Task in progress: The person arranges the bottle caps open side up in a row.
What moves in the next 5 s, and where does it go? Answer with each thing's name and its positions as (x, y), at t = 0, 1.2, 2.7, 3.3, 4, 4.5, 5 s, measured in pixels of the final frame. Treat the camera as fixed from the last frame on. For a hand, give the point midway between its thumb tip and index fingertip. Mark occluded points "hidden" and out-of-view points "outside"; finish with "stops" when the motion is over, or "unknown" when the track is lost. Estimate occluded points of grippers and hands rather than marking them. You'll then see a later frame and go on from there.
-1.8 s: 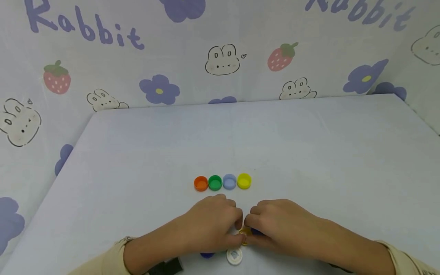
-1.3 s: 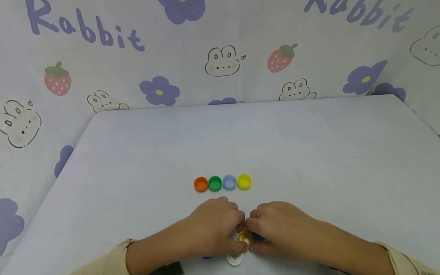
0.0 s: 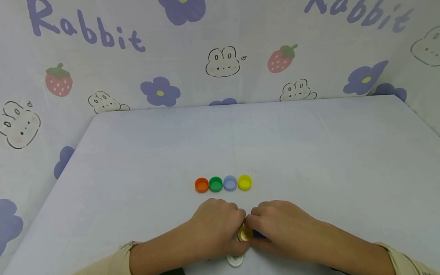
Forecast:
gold bottle cap: (245, 234) (259, 188) (257, 183) stops
left hand: (243, 229) (255, 184) (250, 180) (229, 226) (218, 235) stops
right hand: (252, 229) (263, 186) (265, 183) (250, 222) (235, 232) stops

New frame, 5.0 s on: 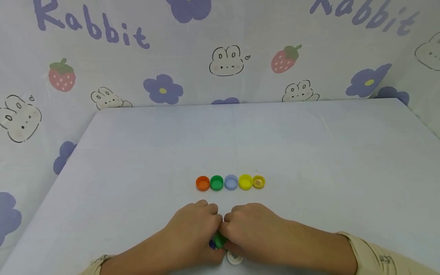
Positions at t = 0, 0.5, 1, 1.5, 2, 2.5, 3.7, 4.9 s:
green bottle cap: (219, 241) (220, 227) (221, 217) (219, 218) (214, 211) (203, 200) stops
left hand: (222, 234) (220, 222) (221, 206) (220, 214) (212, 208) (204, 199) (198, 198) (210, 243)
right hand: (233, 230) (230, 222) (233, 210) (233, 213) (228, 207) (219, 195) (218, 192) (222, 238)

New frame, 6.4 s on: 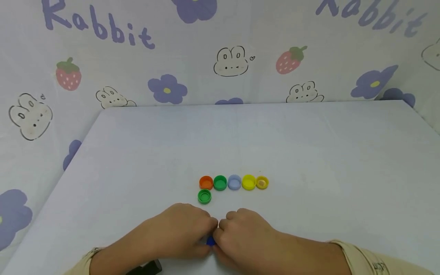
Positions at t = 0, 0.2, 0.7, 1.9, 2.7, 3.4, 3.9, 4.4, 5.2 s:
dark blue bottle cap: (211, 241) (213, 243) (215, 241) (220, 199) stops
white bottle cap: (238, 255) (238, 255) (238, 255) (238, 255) (238, 255) (238, 255) (237, 255) (234, 256) (222, 251)
left hand: (211, 233) (211, 231) (214, 234) (221, 195) (217, 195) (226, 222) (230, 247) (234, 247) (227, 246)
right hand: (226, 233) (228, 230) (226, 233) (234, 200) (233, 202) (251, 229) (249, 248) (245, 248) (237, 243)

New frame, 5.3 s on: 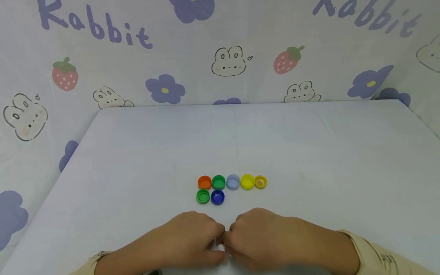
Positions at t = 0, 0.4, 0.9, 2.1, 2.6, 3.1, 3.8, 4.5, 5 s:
white bottle cap: (221, 247) (226, 245) (227, 244) (230, 196) (232, 195) (232, 196) (234, 197) (237, 199) (234, 196)
left hand: (226, 244) (225, 234) (224, 240) (226, 195) (229, 194) (227, 194) (238, 206) (233, 197) (242, 216)
right hand: (236, 241) (236, 228) (238, 239) (243, 198) (245, 197) (246, 197) (264, 198) (270, 211) (270, 217)

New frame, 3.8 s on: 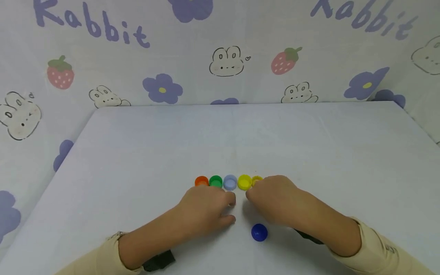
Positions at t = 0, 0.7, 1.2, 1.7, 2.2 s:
dark blue bottle cap: (259, 232) (259, 232) (259, 232) (256, 234) (248, 236)
left hand: (235, 207) (230, 197) (239, 217) (250, 229) (244, 232)
right hand: (261, 199) (267, 211) (267, 218) (263, 228) (255, 230)

